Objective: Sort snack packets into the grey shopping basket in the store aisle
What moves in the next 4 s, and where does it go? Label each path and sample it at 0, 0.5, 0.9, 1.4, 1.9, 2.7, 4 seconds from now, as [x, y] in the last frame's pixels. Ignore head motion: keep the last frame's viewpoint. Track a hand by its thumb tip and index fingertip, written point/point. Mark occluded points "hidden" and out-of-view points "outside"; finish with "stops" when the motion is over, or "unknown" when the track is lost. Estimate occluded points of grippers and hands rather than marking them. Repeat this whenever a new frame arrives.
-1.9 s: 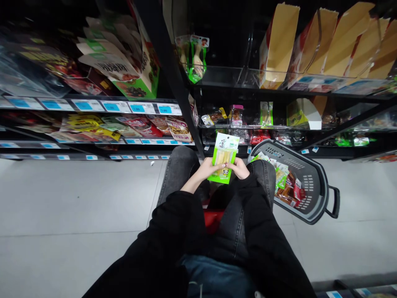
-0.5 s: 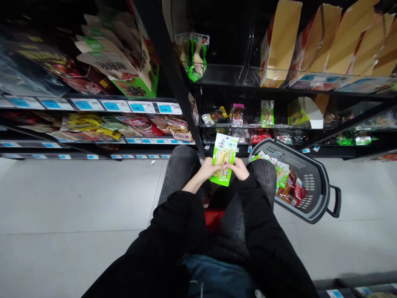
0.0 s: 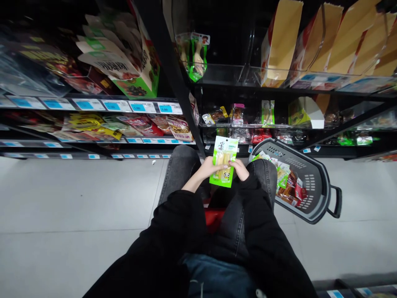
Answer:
green and white bamboo shoot snack packet: [224, 161] [224, 164] [224, 163] [223, 165] [223, 163] [227, 160] [224, 153]
right hand: [227, 162]/[223, 163] [226, 161]/[223, 158] [226, 161]/[224, 158] [226, 161]/[222, 157] [225, 162]/[224, 159] [232, 156]/[229, 153] [228, 158]/[229, 159]

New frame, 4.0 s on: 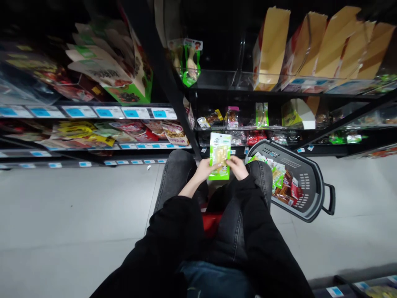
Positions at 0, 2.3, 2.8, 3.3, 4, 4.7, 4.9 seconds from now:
green and white bamboo shoot snack packet: [220, 156] [272, 114] stops
left hand: [222, 165]/[220, 165] [215, 183]/[215, 182] [214, 183]/[216, 186] [191, 195]/[189, 175] [196, 185]/[196, 169] [198, 179]/[197, 165] [198, 179]/[198, 165]
right hand: [224, 162]/[225, 162] [269, 134]/[267, 136] [249, 160]/[253, 156] [233, 176]/[242, 164] [236, 180]/[244, 168] [236, 178]/[246, 166] [237, 179]/[247, 166]

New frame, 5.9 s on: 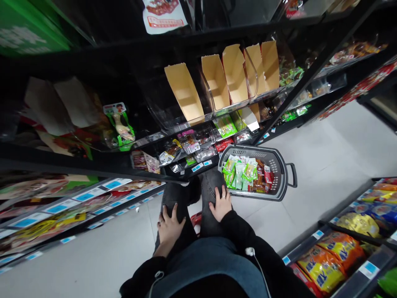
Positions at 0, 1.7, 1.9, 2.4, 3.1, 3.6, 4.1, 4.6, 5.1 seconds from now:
green and white bamboo shoot snack packet: [251, 171] [237, 136] [226, 161] [206, 192] [196, 194] [208, 197] [209, 199] [214, 203] [200, 192]
left hand: [182, 215]/[175, 204] [176, 217]/[175, 208] [187, 202]/[192, 195] [187, 259]/[190, 247] [148, 259]/[165, 238] [160, 255]/[168, 260] [177, 262]/[184, 244] [189, 258]/[193, 244] [191, 244]/[193, 218]
right hand: [211, 203]/[216, 187] [238, 135]/[237, 135] [233, 165]/[234, 166] [203, 253]/[210, 251] [180, 254]/[184, 249] [176, 258]/[172, 251] [180, 250]/[188, 251] [181, 247]/[179, 242] [183, 232]/[181, 231]

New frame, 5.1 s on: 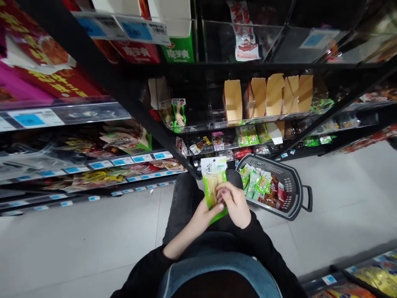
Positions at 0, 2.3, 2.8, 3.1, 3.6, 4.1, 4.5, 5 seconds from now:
green and white bamboo shoot snack packet: [251, 134] [250, 138] [256, 135] [251, 151] [211, 208] [195, 220] [196, 205] [201, 199]
right hand: [222, 191]/[218, 192] [253, 135]/[254, 136] [252, 139]/[256, 138] [248, 158]/[248, 154] [218, 212]/[214, 210] [205, 221]/[203, 218] [207, 210]/[206, 212] [210, 203]/[211, 207]

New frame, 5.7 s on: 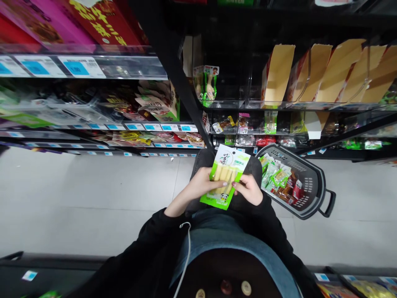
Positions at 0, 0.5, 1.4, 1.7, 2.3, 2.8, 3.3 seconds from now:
green and white bamboo shoot snack packet: [225, 177] [228, 180] [231, 178] [231, 177] [236, 178] [236, 180] [232, 178]
left hand: [227, 184]/[228, 178] [230, 186]/[231, 182] [227, 184]/[224, 188] [227, 183]/[221, 188] [226, 183]/[228, 184] [227, 184]/[226, 186] [226, 180]/[225, 182]
right hand: [231, 184]/[229, 188] [232, 184]/[232, 189] [232, 183]/[232, 182] [232, 182]/[232, 181] [234, 181]/[234, 179] [234, 182]/[234, 182] [233, 181]/[231, 175]

